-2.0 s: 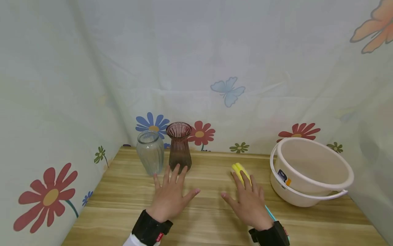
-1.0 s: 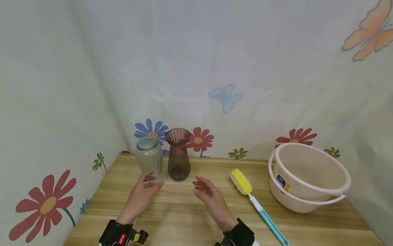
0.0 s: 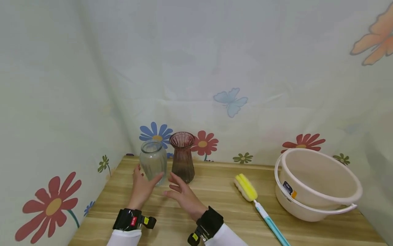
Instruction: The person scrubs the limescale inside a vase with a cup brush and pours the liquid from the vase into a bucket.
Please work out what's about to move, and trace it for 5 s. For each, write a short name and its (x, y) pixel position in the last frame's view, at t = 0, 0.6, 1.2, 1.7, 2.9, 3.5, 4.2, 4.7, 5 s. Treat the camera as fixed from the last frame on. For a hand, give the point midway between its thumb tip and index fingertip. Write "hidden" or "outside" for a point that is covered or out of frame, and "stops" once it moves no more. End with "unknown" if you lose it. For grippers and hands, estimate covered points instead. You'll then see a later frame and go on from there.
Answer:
clear ribbed glass vase: (154, 163) (154, 163) (153, 165) (155, 167) (185, 187) (206, 196) (223, 207) (224, 209) (225, 210)
left hand: (155, 166) (157, 160) (157, 161) (158, 164) (188, 185) (208, 190) (225, 201) (226, 201) (230, 195)
right hand: (172, 179) (170, 177) (170, 173) (170, 178) (185, 196) (204, 205) (220, 221) (221, 223) (221, 219)

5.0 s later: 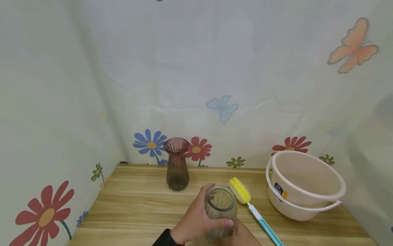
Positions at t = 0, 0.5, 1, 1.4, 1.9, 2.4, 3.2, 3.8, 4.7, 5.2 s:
right hand: (217, 222) (218, 222) (217, 222) (217, 222) (218, 223) (218, 224) (225, 223) (252, 214) (264, 225) (268, 229)

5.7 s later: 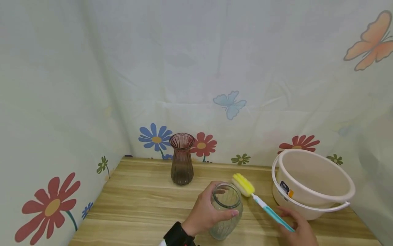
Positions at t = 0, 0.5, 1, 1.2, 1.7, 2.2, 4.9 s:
yellow sponge cup brush with teal handle: (261, 203) (258, 190) (253, 178) (254, 177) (250, 179) (258, 178) hidden
right hand: (277, 213) (275, 197) (268, 179) (268, 176) (255, 175) (278, 176) unknown

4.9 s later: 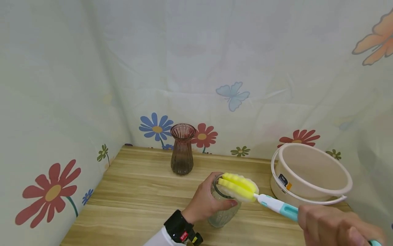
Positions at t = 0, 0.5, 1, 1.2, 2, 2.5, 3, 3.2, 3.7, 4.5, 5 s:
yellow sponge cup brush with teal handle: hidden hidden (262, 196) (258, 194) (237, 190) (234, 191) (231, 193) (230, 193) (229, 194) (231, 191) (237, 184)

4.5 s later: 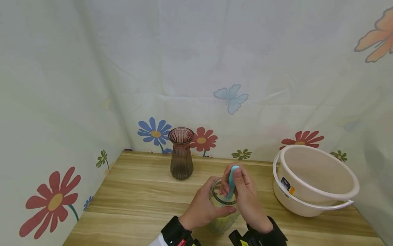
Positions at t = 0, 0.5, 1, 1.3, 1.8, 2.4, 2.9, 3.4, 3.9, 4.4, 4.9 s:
yellow sponge cup brush with teal handle: (228, 197) (233, 191) (246, 187) (247, 187) (240, 188) (233, 192) (227, 195) (224, 196) (225, 196) (231, 190) (242, 186)
right hand: (232, 170) (254, 166) (283, 169) (286, 168) (277, 167) (255, 165) (242, 167) (229, 171) (231, 170) (243, 166) (267, 160)

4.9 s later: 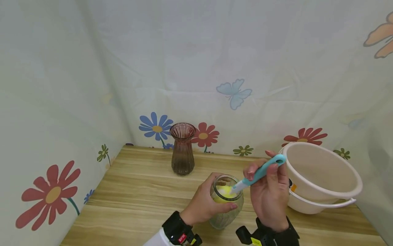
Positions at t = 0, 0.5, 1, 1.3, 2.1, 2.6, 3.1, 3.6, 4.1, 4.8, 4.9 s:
yellow sponge cup brush with teal handle: (244, 183) (243, 184) (239, 188) (234, 191) (227, 191) (230, 191) (238, 186) (245, 187) (241, 187) (235, 189) (233, 189)
right hand: (270, 157) (268, 158) (257, 162) (244, 165) (225, 171) (230, 169) (249, 170) (261, 176) (251, 171) (238, 168) (236, 167)

